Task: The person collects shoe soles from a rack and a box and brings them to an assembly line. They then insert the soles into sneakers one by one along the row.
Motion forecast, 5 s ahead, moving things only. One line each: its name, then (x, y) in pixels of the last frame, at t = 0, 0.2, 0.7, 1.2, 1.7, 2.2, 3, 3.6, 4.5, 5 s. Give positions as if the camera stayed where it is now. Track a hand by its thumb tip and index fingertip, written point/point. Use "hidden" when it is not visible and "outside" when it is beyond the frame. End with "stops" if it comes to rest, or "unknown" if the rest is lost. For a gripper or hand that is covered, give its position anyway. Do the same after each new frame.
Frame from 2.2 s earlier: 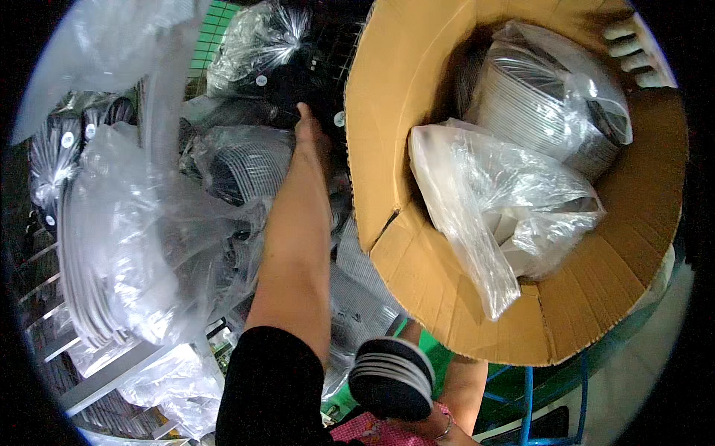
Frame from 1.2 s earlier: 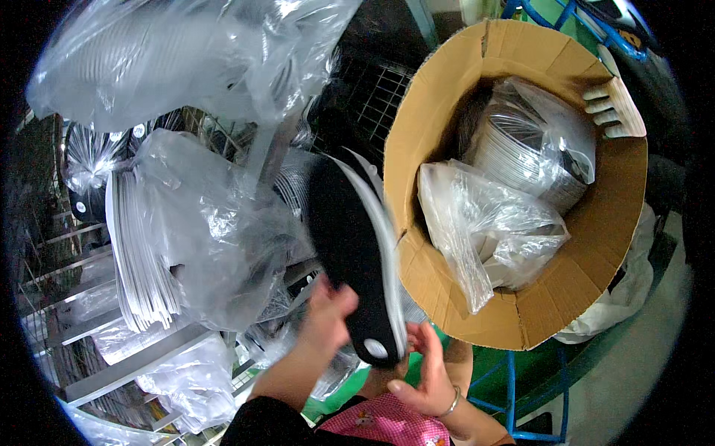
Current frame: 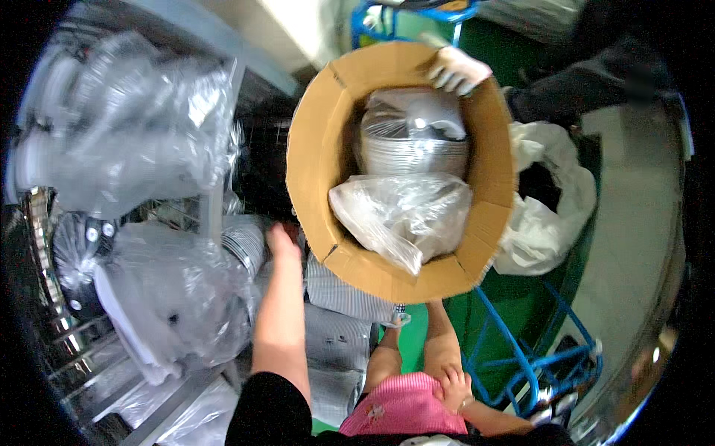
left hand: (286, 217)/(286, 215) (337, 285)/(332, 280) (342, 350)/(337, 351) (481, 421)/(477, 415) outside outside/(563, 440) outside outside outside outside
right hand: (432, 390)/(440, 372) (432, 397)/(440, 382) outside outside outside outside outside outside outside outside

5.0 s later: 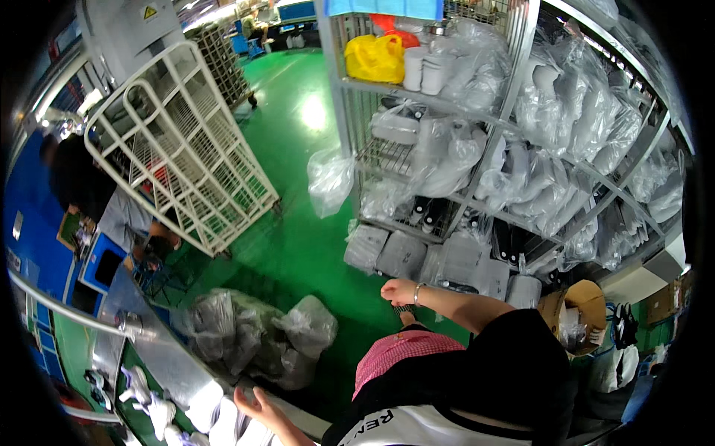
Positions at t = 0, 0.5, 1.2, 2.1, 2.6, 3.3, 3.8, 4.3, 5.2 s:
stack of white insoles: (413, 69) (413, 69) (414, 63) (345, 131) (189, 324) (172, 380) stops
stack of white insoles: (432, 74) (432, 74) (431, 81) (381, 129) (294, 251) (163, 321) (168, 352) (156, 379) (156, 379)
left hand: (253, 392)/(237, 392) (345, 131)/(348, 136) (414, 59)/(414, 66) (382, 165)/(368, 160) (211, 310)/(209, 312) (198, 362)/(203, 361) outside outside outside
right hand: (380, 295)/(382, 296) (443, 84)/(433, 90) (430, 65)/(431, 74) (400, 159)/(397, 147) (321, 248)/(312, 245) (179, 314)/(175, 307) (173, 341)/(168, 337) outside outside/(247, 440)

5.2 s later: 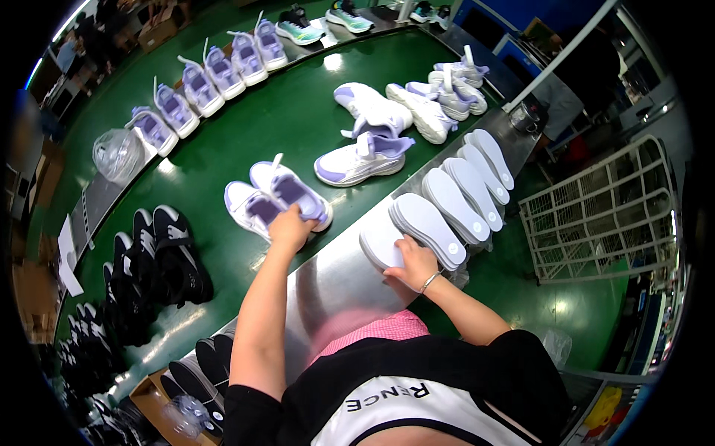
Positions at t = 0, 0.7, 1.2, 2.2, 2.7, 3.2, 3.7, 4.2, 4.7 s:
white and lavender sneaker: (255, 212) (247, 231) (253, 233) (254, 235) (256, 236) (259, 237) (246, 238) (218, 251) (237, 232)
white and lavender sneaker: (293, 195) (268, 200) stops
single white insole: hidden (359, 229) (267, 233) (274, 235) (278, 235) (283, 244) (276, 243) (237, 248) (244, 226)
left hand: (316, 222)/(299, 213) (278, 230)/(255, 220) (241, 209)/(243, 218) (239, 213)/(245, 224) (240, 214)/(254, 221) (237, 216)/(252, 220) (249, 223)/(252, 223) (288, 268)/(279, 254) (198, 409)/(182, 418)
right hand: (389, 273)/(400, 244) (382, 241)/(382, 234) (276, 241)/(274, 234) (284, 240)/(283, 238) (298, 251)/(294, 242) (254, 225)/(249, 223) (315, 196)/(316, 197) (285, 251)/(286, 250) (288, 235)/(266, 240)

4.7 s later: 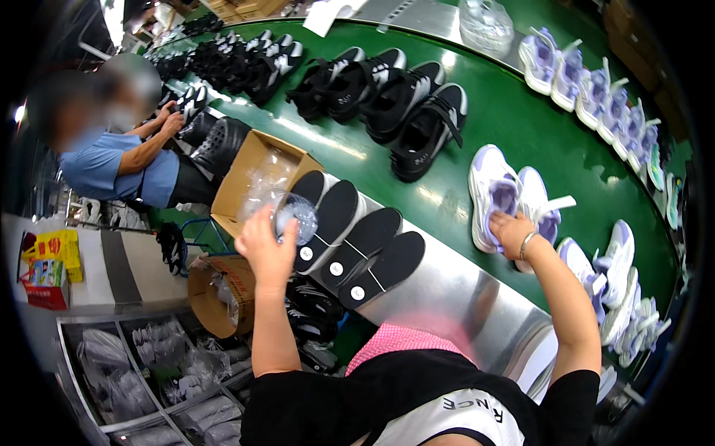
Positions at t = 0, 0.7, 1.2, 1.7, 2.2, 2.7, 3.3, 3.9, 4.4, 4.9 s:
white and lavender sneaker: (536, 212) (536, 212) (536, 212) (536, 212) (543, 244) (539, 248) stops
clear plastic water bottle: (288, 220) (230, 188) (449, 275) (512, 350) stops
single white insole: hidden hidden hidden hidden hidden (582, 360) (549, 272) hidden hidden (539, 259)
left hand: (292, 223)/(269, 207) (212, 208)/(217, 209) (432, 286)/(428, 278) (530, 288)/(541, 255) (553, 229)/(544, 223) (551, 223)/(541, 223) (544, 225)/(533, 228) stops
right hand: (506, 247)/(492, 225) (491, 243)/(487, 234) (566, 367)/(573, 366) (549, 387)/(561, 388) (550, 392)/(562, 392) (584, 358)/(577, 363) (555, 305)/(557, 301) (534, 274)/(531, 270) (536, 274)/(534, 270) (534, 294)/(531, 284)

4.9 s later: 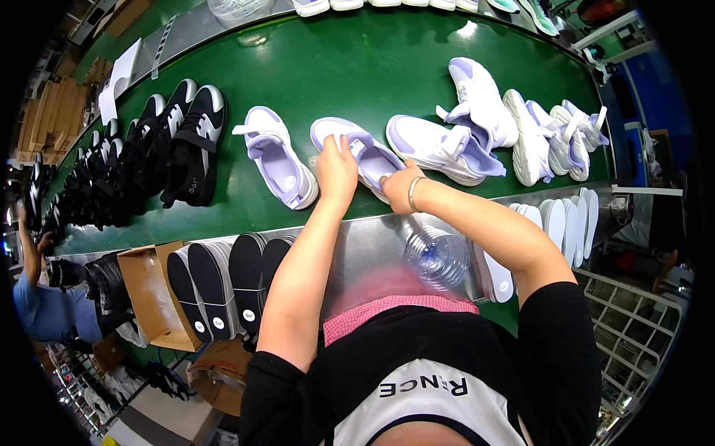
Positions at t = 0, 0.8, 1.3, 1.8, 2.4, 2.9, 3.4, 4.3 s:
white and lavender sneaker: (361, 159) (349, 159) (341, 154) (339, 145) (354, 167) (317, 139) stops
white and lavender sneaker: (442, 149) (433, 151) (441, 150) (441, 150) (441, 150) (433, 154) (427, 148) (418, 149)
white and lavender sneaker: (481, 103) (481, 103) (481, 103) (481, 103) (479, 101) (470, 118) (470, 133) (470, 133)
single white insole: (377, 167) (365, 164) hidden hidden (367, 185) (323, 146) stops
left hand: (348, 140)/(340, 142) (326, 140)/(320, 138) (341, 156)/(326, 146) (342, 150)/(333, 142) (333, 178)/(324, 169) (448, 191)/(419, 164) (440, 128)/(430, 118) (419, 119)/(415, 127)
right hand: (398, 201)/(390, 194) (476, 154)/(479, 142) (346, 173)/(347, 172) (358, 175)/(361, 171) (482, 113)/(484, 99) (491, 127)/(491, 118) (504, 258)/(519, 245) (453, 182)/(451, 172)

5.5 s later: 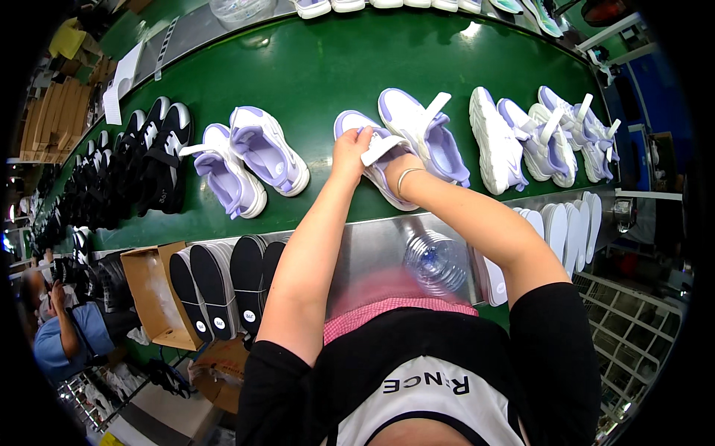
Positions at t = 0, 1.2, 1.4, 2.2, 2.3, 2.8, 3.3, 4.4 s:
white and lavender sneaker: (377, 158) (384, 165) (376, 161) (328, 147) stops
white and lavender sneaker: (423, 136) (423, 136) (423, 136) (437, 152) (433, 153) stops
single white insole: hidden hidden (389, 181) (332, 158) stops
single white insole: hidden hidden hidden (540, 237) (511, 221) (452, 170) hidden (445, 173)
left hand: (370, 129)/(375, 136) (401, 185)/(405, 173) (360, 153)/(361, 141) (425, 125)/(421, 125) (427, 129)/(422, 128) (423, 132)/(410, 134) (419, 131)/(406, 134) (429, 133)/(426, 139)
right hand: (399, 188)/(399, 182) (469, 261)/(465, 250) (477, 264)/(476, 245) (544, 238)/(537, 246) (511, 213)/(506, 222) (481, 197)/(482, 192) (439, 173)/(438, 173) (432, 145)/(428, 157)

